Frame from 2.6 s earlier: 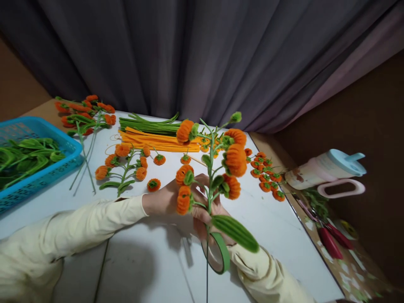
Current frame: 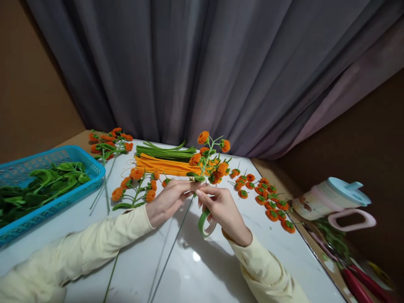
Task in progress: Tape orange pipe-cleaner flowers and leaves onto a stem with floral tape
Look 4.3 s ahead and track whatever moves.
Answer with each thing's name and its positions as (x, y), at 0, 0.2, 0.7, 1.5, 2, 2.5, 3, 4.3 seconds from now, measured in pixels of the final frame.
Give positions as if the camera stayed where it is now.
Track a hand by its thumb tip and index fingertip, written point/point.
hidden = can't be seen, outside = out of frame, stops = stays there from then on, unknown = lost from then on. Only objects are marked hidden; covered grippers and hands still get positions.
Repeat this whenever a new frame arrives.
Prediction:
orange pipe-cleaner flower sprig on wire stem: (206, 166) (204, 162) (201, 163) (203, 166) (196, 165) (196, 166) (197, 163) (196, 161)
roll of green floral tape: (206, 223) (207, 223) (207, 224) (211, 234) (205, 222) (214, 235) (204, 225) (208, 227)
left hand: (203, 183)/(206, 185) (203, 179)/(207, 186) (207, 190)/(211, 185) (206, 197)/(215, 206) (206, 185)/(207, 202) (204, 195)/(200, 214) (205, 186)/(209, 192) (205, 187)/(196, 194)
right hand: (194, 190)/(196, 203) (195, 189)/(198, 206) (197, 193)/(199, 205) (198, 208)/(198, 213) (194, 194)/(196, 206) (196, 208)/(196, 213) (193, 195)/(194, 210) (193, 199)/(191, 206)

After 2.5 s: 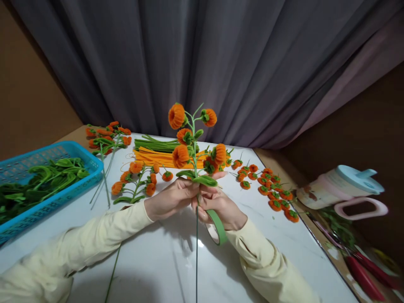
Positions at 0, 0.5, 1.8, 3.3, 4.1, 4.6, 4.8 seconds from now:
orange pipe-cleaner flower sprig on wire stem: (195, 157) (197, 154) (196, 152) (203, 150) (193, 153) (191, 149) (190, 150)
roll of green floral tape: (216, 227) (206, 218) (210, 219) (217, 227) (216, 228) (212, 222) (219, 227)
left hand: (204, 187)/(201, 207) (205, 178)/(210, 184) (205, 179)/(196, 187) (211, 188)/(213, 197) (209, 181)/(212, 196) (205, 181)/(204, 187) (205, 186)/(207, 192)
right hand: (196, 200)/(197, 206) (193, 187)/(195, 203) (194, 192)/(191, 199) (195, 206)/(200, 211) (200, 205)/(191, 213) (192, 195)/(192, 205) (194, 202)/(192, 211)

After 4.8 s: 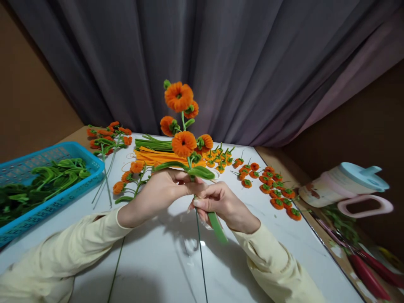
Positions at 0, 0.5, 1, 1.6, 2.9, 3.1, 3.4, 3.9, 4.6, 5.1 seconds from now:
orange pipe-cleaner flower sprig on wire stem: (188, 150) (196, 149) (186, 150) (192, 150) (184, 146) (191, 143) (190, 144) (190, 144) (176, 148) (174, 147)
roll of green floral tape: (217, 227) (213, 229) (218, 224) (216, 228) (217, 234) (212, 226) (213, 224) (214, 228) (216, 231) (217, 242)
left hand: (204, 186)/(206, 191) (209, 186)/(202, 200) (202, 189)/(195, 194) (205, 190)/(191, 202) (202, 178)/(193, 194) (209, 187)/(198, 188) (208, 184)/(195, 192) (209, 186)/(194, 187) (208, 192)/(191, 202) (202, 207)/(185, 209)
right hand: (192, 202)/(191, 210) (193, 208)/(196, 212) (193, 206)/(195, 209) (193, 210)/(199, 216) (197, 212)/(195, 221) (189, 207)/(192, 213) (190, 203)/(192, 210) (192, 202)/(192, 211) (193, 211)/(199, 217) (194, 226)/(187, 235)

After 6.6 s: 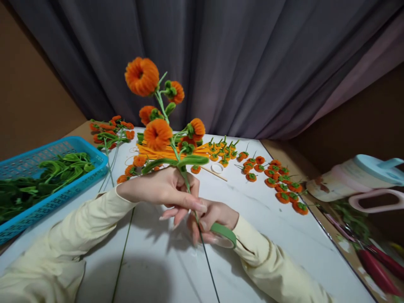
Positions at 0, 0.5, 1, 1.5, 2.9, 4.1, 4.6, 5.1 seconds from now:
orange pipe-cleaner flower sprig on wire stem: (172, 141) (172, 129) (174, 132) (170, 132) (176, 133) (177, 132) (169, 127) (164, 127)
roll of green floral tape: (222, 236) (224, 228) (221, 230) (226, 236) (224, 228) (222, 229) (220, 226) (219, 232)
left hand: (204, 208)/(188, 210) (209, 193)/(195, 196) (202, 198)/(194, 192) (198, 207)/(185, 208) (203, 192)/(188, 192) (205, 208)/(196, 205) (204, 198)/(192, 197) (197, 201)/(185, 201)
right hand: (200, 226)/(188, 237) (197, 214)/(195, 217) (199, 208)/(196, 215) (197, 219)/(188, 236) (196, 214)/(194, 216) (199, 220)/(189, 219) (194, 212)/(192, 213) (198, 224)/(202, 221)

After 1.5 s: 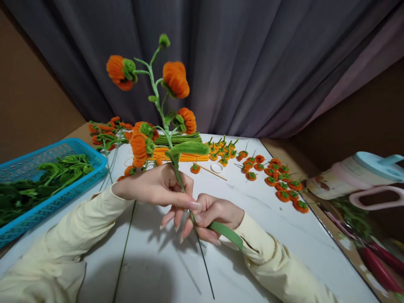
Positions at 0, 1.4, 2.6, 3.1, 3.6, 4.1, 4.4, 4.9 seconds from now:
orange pipe-cleaner flower sprig on wire stem: (167, 133) (174, 134) (175, 132) (167, 128) (161, 128) (160, 110) (154, 106) (153, 109)
roll of green floral tape: (225, 236) (223, 228) (221, 229) (219, 226) (218, 232) stops
left hand: (197, 207)/(183, 209) (202, 192)/(187, 193) (204, 208)/(195, 205) (202, 198)/(190, 197) (195, 201)/(184, 201) (196, 185)/(189, 185) (190, 182)/(185, 180) (188, 184)/(186, 183)
right hand: (196, 220)/(187, 237) (194, 214)/(193, 216) (198, 220)/(188, 219) (193, 213)/(191, 213) (197, 224)/(201, 221) (197, 212)/(198, 211) (192, 207)/(187, 211) (191, 213)/(187, 224)

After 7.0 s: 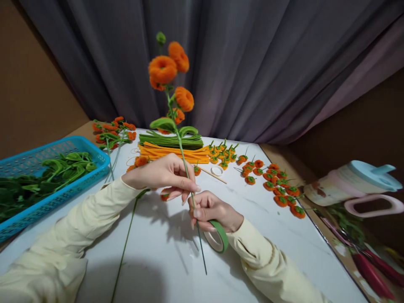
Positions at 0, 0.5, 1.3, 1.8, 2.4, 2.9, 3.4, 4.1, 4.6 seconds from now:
orange pipe-cleaner flower sprig on wire stem: (172, 114) (173, 114) (166, 109) (167, 107) (172, 119) (173, 110) (163, 106) (153, 98) (176, 114)
roll of green floral tape: (216, 237) (213, 237) (212, 232) (217, 227) (217, 226) (215, 236) (220, 234) (219, 231) (219, 230)
left hand: (199, 189)/(189, 193) (199, 188)/(190, 189) (201, 191)/(191, 191) (205, 191)/(192, 197) (203, 190)/(184, 200) (202, 193)/(186, 204) (199, 198)/(189, 204) (206, 195)/(191, 203) (208, 197)/(193, 199)
right hand: (194, 213)/(200, 219) (193, 215)/(197, 218) (194, 212)/(193, 219) (196, 203)/(191, 213) (193, 206)/(194, 214) (198, 210)/(188, 224) (196, 220)/(187, 231) (200, 217)/(193, 225) (196, 217)/(198, 218)

